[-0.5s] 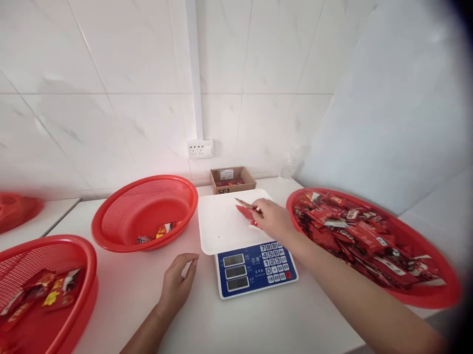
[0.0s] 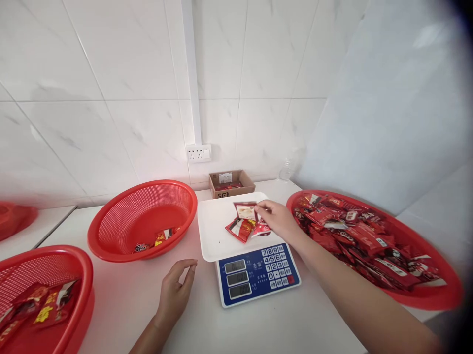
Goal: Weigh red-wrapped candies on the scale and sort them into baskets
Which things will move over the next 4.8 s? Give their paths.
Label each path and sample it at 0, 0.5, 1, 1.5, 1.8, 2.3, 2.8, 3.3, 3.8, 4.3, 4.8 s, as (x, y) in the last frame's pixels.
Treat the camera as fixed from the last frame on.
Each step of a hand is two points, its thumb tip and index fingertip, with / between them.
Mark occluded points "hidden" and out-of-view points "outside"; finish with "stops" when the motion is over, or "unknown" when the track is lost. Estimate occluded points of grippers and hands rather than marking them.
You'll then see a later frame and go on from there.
dark red packet with cream label: (246, 210) (293, 206) (403, 242) stops
handful of small red candies: hidden hidden hidden hidden (342, 234) (294, 213) (259, 217) (251, 211) (255, 221) stops
left hand: (193, 267)/(197, 265) (193, 265)/(193, 263) (190, 265)/(188, 261) unknown
right hand: (256, 208)/(254, 212) (301, 198)/(300, 201) (344, 238)/(332, 223) (342, 249)/(327, 225) (349, 250)/(338, 240) (295, 216)/(292, 207) (256, 198)/(255, 195) (251, 224)/(246, 215) (247, 208)/(247, 202) (324, 227)/(316, 219) (351, 258)/(344, 248)

